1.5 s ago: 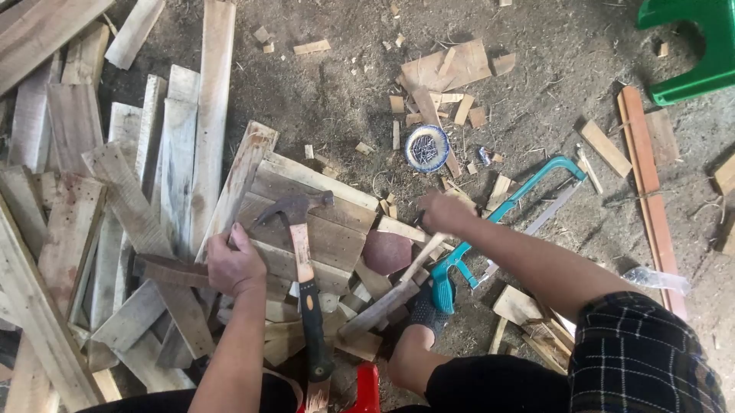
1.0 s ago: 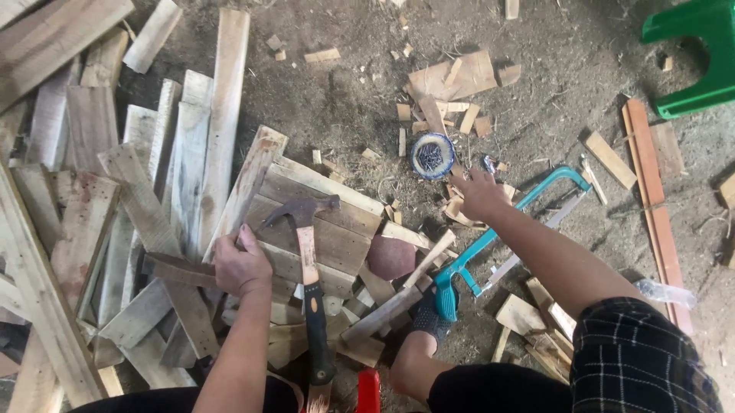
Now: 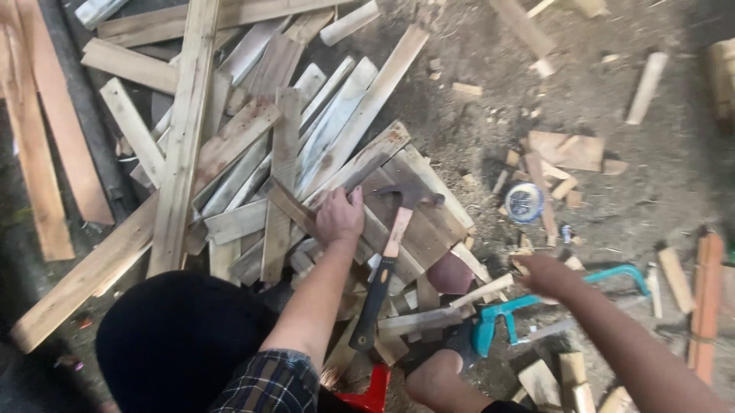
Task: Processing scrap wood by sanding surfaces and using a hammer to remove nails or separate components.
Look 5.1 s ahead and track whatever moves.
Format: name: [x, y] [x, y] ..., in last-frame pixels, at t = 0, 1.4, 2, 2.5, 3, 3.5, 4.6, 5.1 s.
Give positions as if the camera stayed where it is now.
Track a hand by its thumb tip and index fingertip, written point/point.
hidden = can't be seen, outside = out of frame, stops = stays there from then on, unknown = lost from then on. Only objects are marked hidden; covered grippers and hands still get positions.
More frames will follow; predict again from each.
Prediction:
sandpaper piece, maroon with pale backing: [450, 274] [499, 247] [509, 237] [407, 246] [384, 237] [404, 232] [447, 233] [445, 238]
thin wooden slat with nail holes: [281, 184] [227, 180] [346, 271] [369, 233] [388, 264] [385, 242] [383, 292] [399, 328]
left hand: [360, 188]/[347, 199] [220, 211]/[211, 201] [290, 312]/[304, 257] [319, 215]/[317, 166] [327, 222]/[331, 203] [316, 203]/[314, 187] [357, 265]/[353, 251] [388, 304]/[374, 283]
right hand: [521, 280]/[515, 258] [477, 248]/[508, 241] [510, 256]/[535, 239] [351, 323]/[407, 239] [358, 279]/[354, 253] [380, 272]/[376, 236] [446, 227]/[450, 226] [453, 232]/[455, 234]

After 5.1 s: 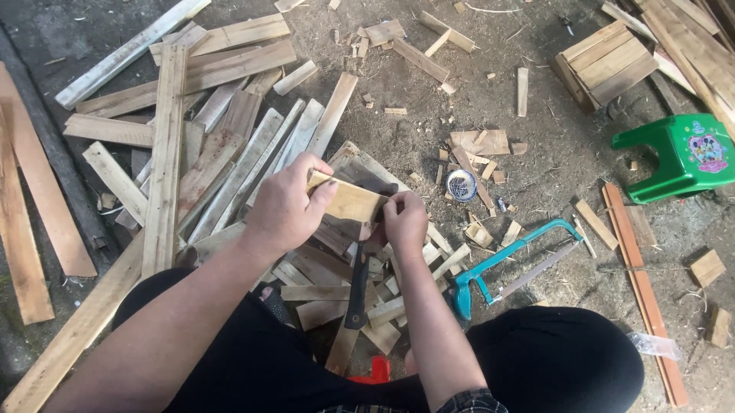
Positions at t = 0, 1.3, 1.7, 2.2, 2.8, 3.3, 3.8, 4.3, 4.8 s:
sandpaper piece, maroon with pale backing: [385, 209] [405, 207] [333, 183] [350, 180] [422, 186] [427, 197] [416, 202] [412, 207] [432, 201]
thin wooden slat with nail holes: [348, 201] [338, 191] [347, 192] [336, 185] [288, 143] [292, 155] [286, 145] [279, 137] [303, 161]
left hand: [338, 183]/[329, 176] [301, 164]/[293, 164] [303, 166]/[294, 162] [291, 157]/[283, 154] [99, 123]/[105, 118] [127, 109]/[135, 110] [143, 89]/[154, 97] [215, 108]/[212, 110] [161, 90]/[186, 116]
right hand: [389, 204]/[391, 207] [394, 229]/[392, 207] [327, 218]/[321, 185] [338, 214]/[336, 187] [451, 182]/[441, 171] [455, 184]/[440, 179] [422, 188]/[424, 191] [423, 193]/[422, 183] [429, 203]/[429, 186]

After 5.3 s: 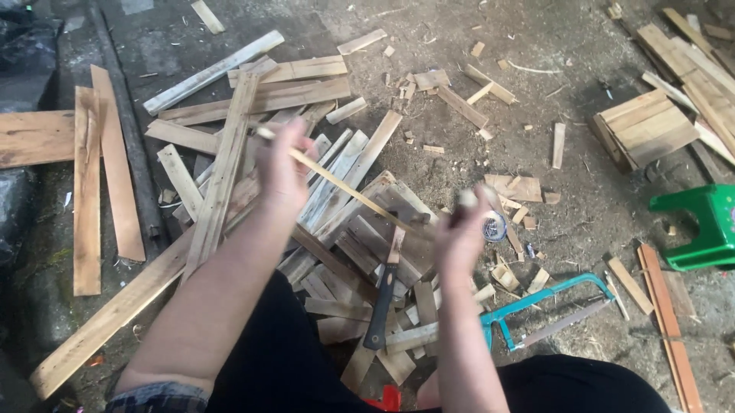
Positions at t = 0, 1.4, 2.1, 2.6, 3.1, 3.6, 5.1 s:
sandpaper piece, maroon with pale backing: [464, 206] [429, 211] [425, 219] [389, 193] [395, 188] [388, 196] [391, 194]
thin wooden slat with nail holes: [342, 186] [336, 169] [332, 170] [346, 196] [343, 193] [346, 195] [342, 175]
left hand: [300, 118]/[286, 131] [250, 101]/[274, 94] [252, 103]/[283, 92] [292, 125]/[327, 124] [288, 112]/[324, 115] [291, 109]/[330, 118] [289, 103]/[323, 129]
right hand: [444, 215]/[475, 186] [408, 218]/[418, 194] [416, 227]/[420, 207] [374, 223]/[378, 210] [376, 219]/[379, 210] [388, 213]/[385, 212] [378, 223]/[377, 190]

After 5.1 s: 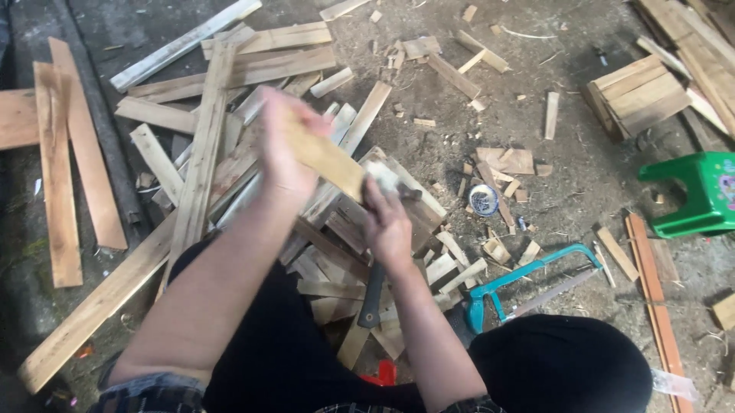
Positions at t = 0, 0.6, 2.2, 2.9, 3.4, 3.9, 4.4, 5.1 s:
sandpaper piece, maroon with pale backing: [380, 180] [403, 179] [387, 191] [462, 190] [393, 178] [461, 168] [470, 193] [415, 209]
thin wooden slat with nail holes: [327, 161] [315, 143] [356, 190] [353, 206] [381, 194] [356, 221] [323, 100] [236, 178]
thick wooden plank with saw marks: [318, 210] [318, 210] [318, 210] [318, 210] [318, 210] [318, 210] [318, 210] [298, 204]
left hand: [266, 84]/[304, 113] [184, 74]/[246, 91] [333, 175]/[318, 183] [345, 217]/[333, 187] [359, 215]/[359, 215] [323, 247]/[345, 239] [268, 193]/[267, 180] [263, 280]/[245, 260]
right hand: [368, 210]/[366, 176] [394, 176]/[403, 175] [405, 204]/[400, 186] [461, 209]/[458, 188] [399, 175]/[399, 165] [452, 190]/[450, 177] [461, 217]/[466, 191] [425, 232]/[412, 211]

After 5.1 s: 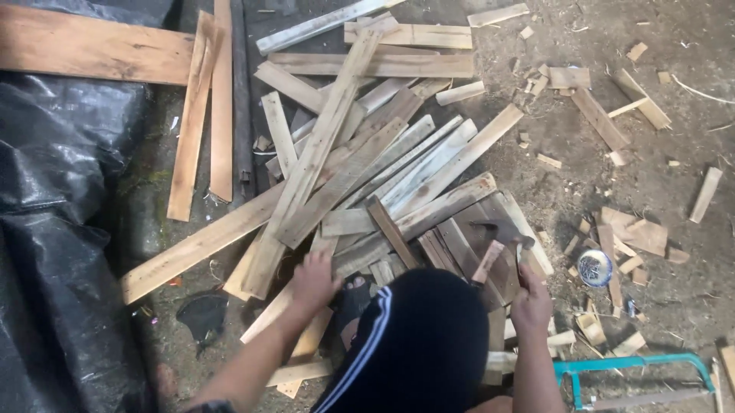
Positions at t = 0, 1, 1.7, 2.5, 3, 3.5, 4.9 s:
sandpaper piece, maroon with pale backing: [523, 264] [513, 261] [559, 280] [458, 159] [508, 229] [541, 277] [472, 208]
thick wooden plank with saw marks: [408, 225] [398, 213] [694, 254] [628, 286] [582, 236] [635, 275] [535, 253]
left hand: [340, 278]/[329, 252] [317, 219]/[311, 189] [542, 73]/[589, 17] [436, 91]/[479, 77] [437, 82]/[464, 69] [455, 106]/[482, 90] [436, 106]/[438, 81]
right hand: [526, 293]/[519, 265] [514, 295]/[508, 268] [557, 301]/[566, 277] [447, 203]/[464, 157] [515, 231]/[506, 214] [536, 278]/[524, 260] [467, 252]/[469, 214]

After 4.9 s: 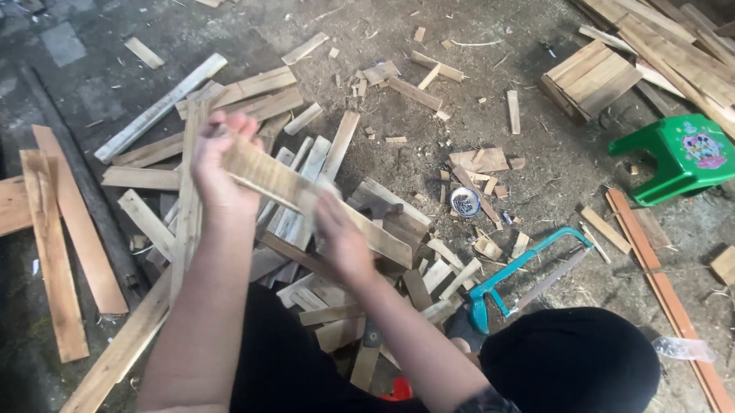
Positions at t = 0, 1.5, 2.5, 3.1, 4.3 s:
sandpaper piece, maroon with pale backing: [318, 197] [365, 189] [297, 187] [330, 185] [373, 207]
thick wooden plank with saw marks: [310, 200] [324, 181] [331, 182] [335, 180] [324, 177]
left hand: [227, 132]/[222, 114] [266, 142]/[290, 118] [222, 141]/[269, 117] [256, 146]/[277, 107] [234, 131]/[256, 103]
right hand: [333, 233]/[318, 203] [368, 194]/[355, 180] [304, 226]/[286, 185] [317, 205]/[318, 174] [367, 240]/[374, 201]

